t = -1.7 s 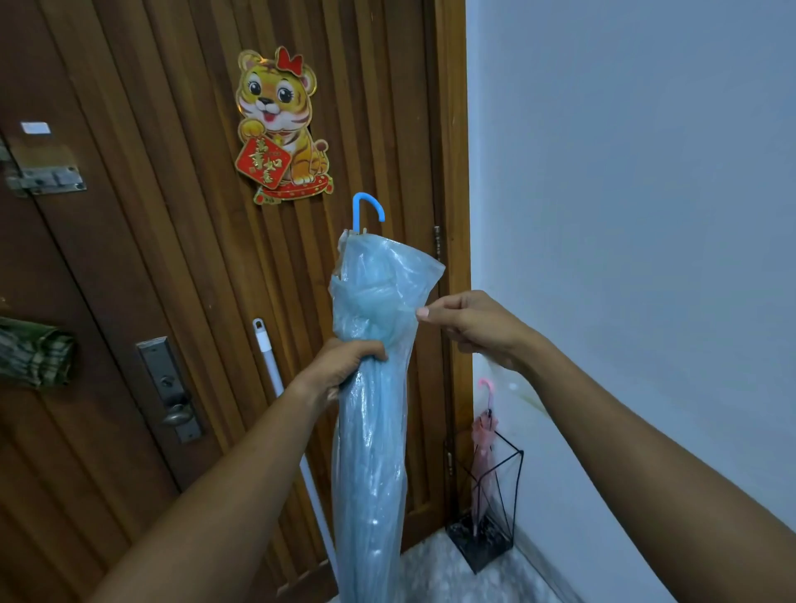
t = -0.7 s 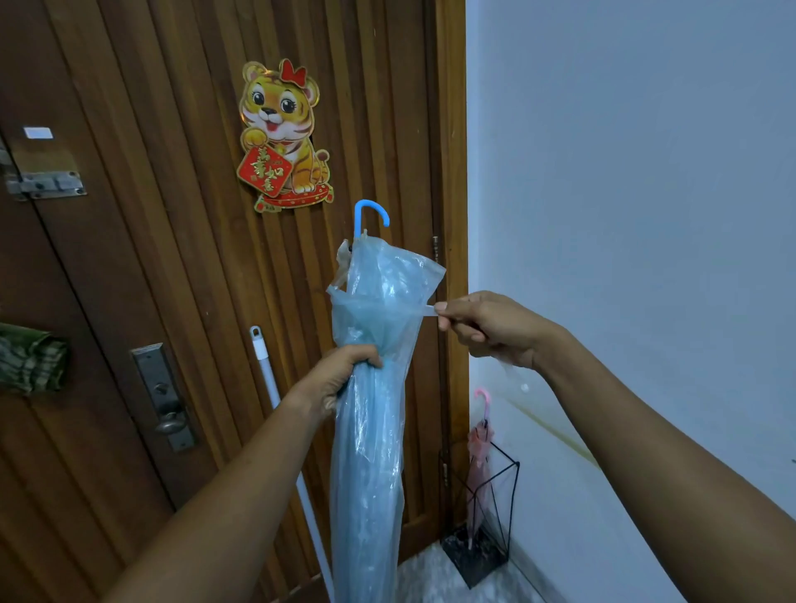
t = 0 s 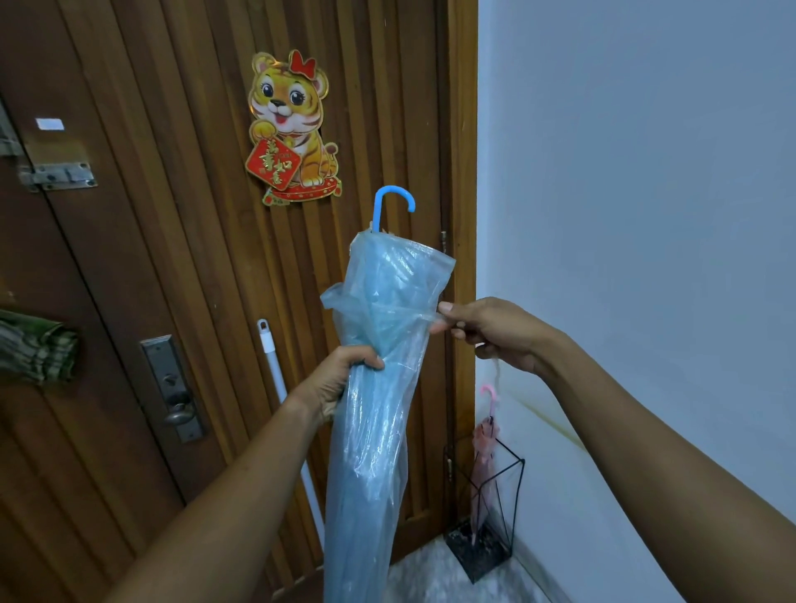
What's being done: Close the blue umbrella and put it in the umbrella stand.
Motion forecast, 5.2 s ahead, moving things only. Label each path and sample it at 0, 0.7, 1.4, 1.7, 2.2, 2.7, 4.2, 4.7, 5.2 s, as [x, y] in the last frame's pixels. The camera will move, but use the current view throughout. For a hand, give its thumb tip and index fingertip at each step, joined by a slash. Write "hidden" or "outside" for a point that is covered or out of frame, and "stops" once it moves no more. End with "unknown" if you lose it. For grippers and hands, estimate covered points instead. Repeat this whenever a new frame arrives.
blue umbrella: [374, 416] [380, 407] [420, 384] [402, 365] [381, 390] [417, 385] [419, 388] [395, 388] [394, 389]
left hand: [385, 370]/[401, 360] [391, 372]/[409, 355] [407, 346]/[424, 350] [436, 364]/[417, 345] [397, 380]/[413, 368] [415, 356]/[428, 343] [454, 375]/[419, 342] [416, 389]/[412, 370] [403, 384]/[416, 372]
right hand: [439, 301]/[430, 330] [433, 325]/[442, 325] [423, 307]/[427, 291] [382, 315]/[397, 295] [416, 318]/[433, 332] [411, 310]/[444, 309] [419, 327]/[414, 319] [425, 325]/[440, 336] [415, 326]/[431, 328]

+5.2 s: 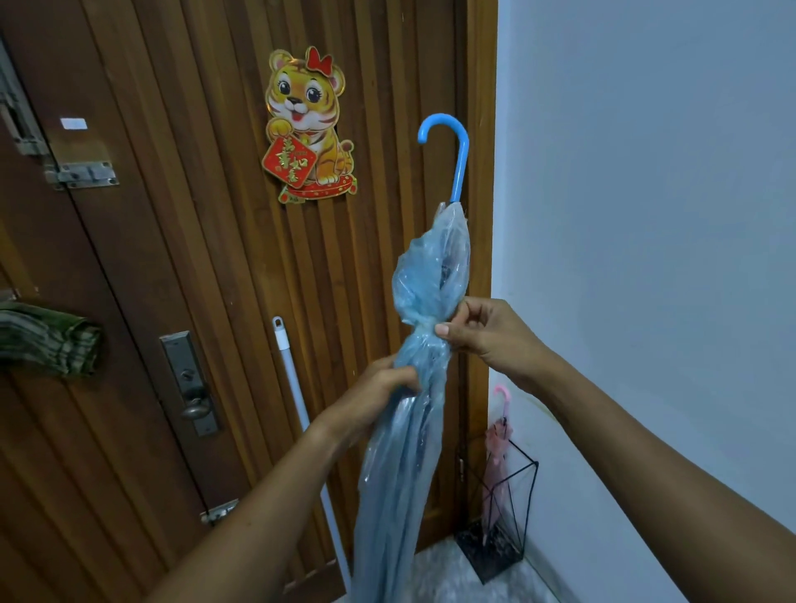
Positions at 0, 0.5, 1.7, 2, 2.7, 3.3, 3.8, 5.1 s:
blue umbrella: [414, 395] [390, 393] [406, 384] [409, 386] [466, 381] [524, 364] [509, 359] [488, 454]
left hand: [424, 391]/[437, 379] [411, 390]/[406, 381] [407, 336]/[401, 305] [412, 341]/[410, 311] [479, 352]/[466, 315] [500, 324]/[506, 322] [502, 345]/[503, 337] [479, 446]/[484, 437]
right hand: [436, 332]/[453, 335] [413, 326]/[411, 327] [422, 319]/[419, 316] [428, 322]/[425, 322] [485, 323]/[489, 318] [517, 344]/[513, 305] [514, 349]/[511, 330] [487, 458]/[488, 448]

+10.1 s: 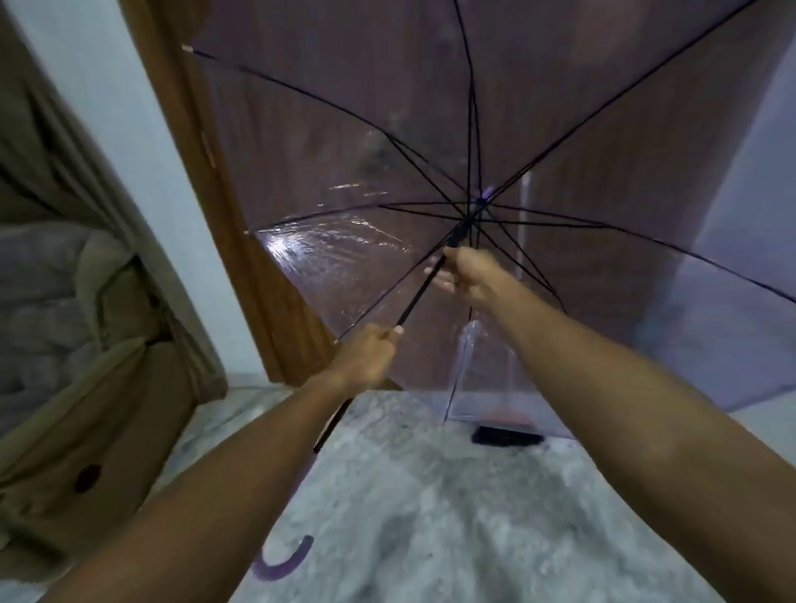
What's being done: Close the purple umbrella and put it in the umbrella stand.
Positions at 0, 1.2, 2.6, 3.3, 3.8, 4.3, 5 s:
purple umbrella: [470, 218] [630, 70] outside [786, 34] [795, 73] [790, 126] [795, 105]
left hand: [404, 323]/[399, 357] [589, 160]/[589, 180] [688, 160]/[682, 167] [687, 159]/[673, 172] [706, 164]/[698, 176] [719, 187]/[721, 198] [719, 168]/[718, 182]
right hand: [444, 257]/[440, 257] [610, 128]/[606, 133] [747, 85]/[747, 89] [734, 110]/[743, 110] [740, 118]/[733, 126] [729, 165]/[725, 170] [732, 147]/[730, 147]

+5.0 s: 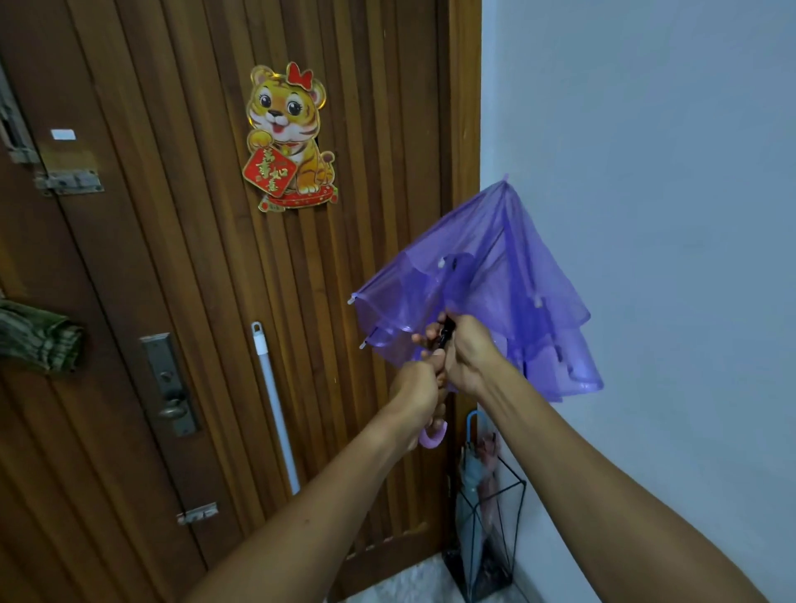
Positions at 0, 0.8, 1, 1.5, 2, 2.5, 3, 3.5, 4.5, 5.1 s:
purple umbrella: [479, 288] [467, 301] [472, 300] [449, 301] [440, 291] [413, 299] [330, 320] [355, 317] [332, 386] [319, 389]
left hand: [439, 353]/[438, 384] [429, 365]/[427, 394] [428, 363]/[430, 387] [399, 353]/[403, 383] [407, 369]/[411, 415] [375, 361]/[369, 372] [361, 324]/[347, 321] [377, 312]/[373, 330] [378, 396]/[371, 338] [348, 369]/[327, 360]
right hand: [449, 317]/[442, 324] [437, 333]/[428, 343] [438, 338]/[423, 347] [425, 373]/[403, 386] [443, 273]/[450, 297] [421, 336]/[419, 306] [360, 366]/[367, 317] [397, 357]/[395, 335] [396, 373]/[397, 340] [359, 306]/[382, 258]

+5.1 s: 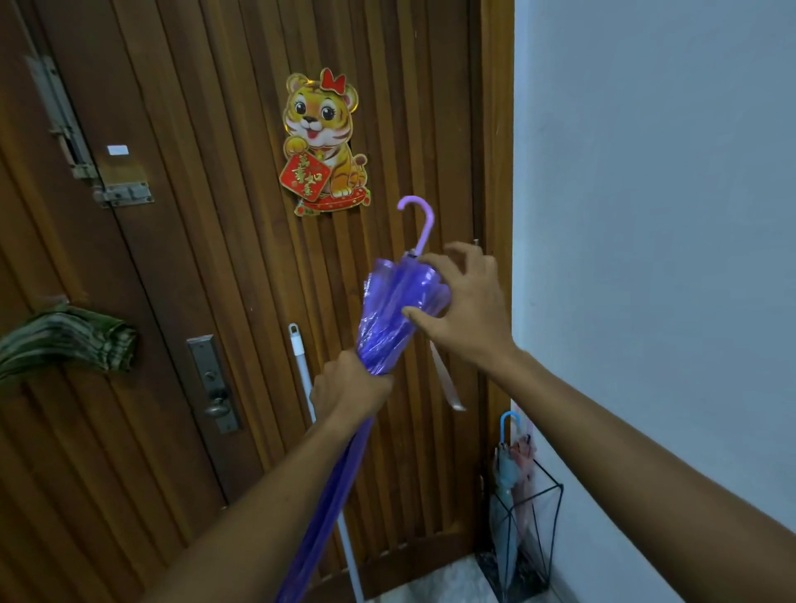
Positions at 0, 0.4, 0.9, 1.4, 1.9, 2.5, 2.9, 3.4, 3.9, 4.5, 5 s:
purple umbrella: [361, 392] [358, 399] [340, 411] [334, 419] [371, 388] [416, 368] [398, 375] [360, 381] [367, 384] [404, 397] [368, 413]
left hand: [389, 372]/[367, 364] [391, 367]/[367, 356] [377, 379]/[362, 370] [376, 371]/[361, 367] [392, 374]/[411, 370] [398, 354]/[409, 345] [423, 365]/[403, 332] [373, 380]/[368, 354] [382, 389]/[398, 359] [416, 384]/[414, 361] [396, 386]/[390, 378]
right hand: [401, 310]/[422, 262] [400, 317]/[409, 324] [409, 333]/[421, 335] [418, 341]/[412, 339] [400, 318]/[411, 330] [410, 308]/[432, 302] [380, 318]/[407, 318] [404, 310]/[413, 320] [412, 313]/[438, 323] [408, 338]/[418, 311] [389, 348]/[409, 365]

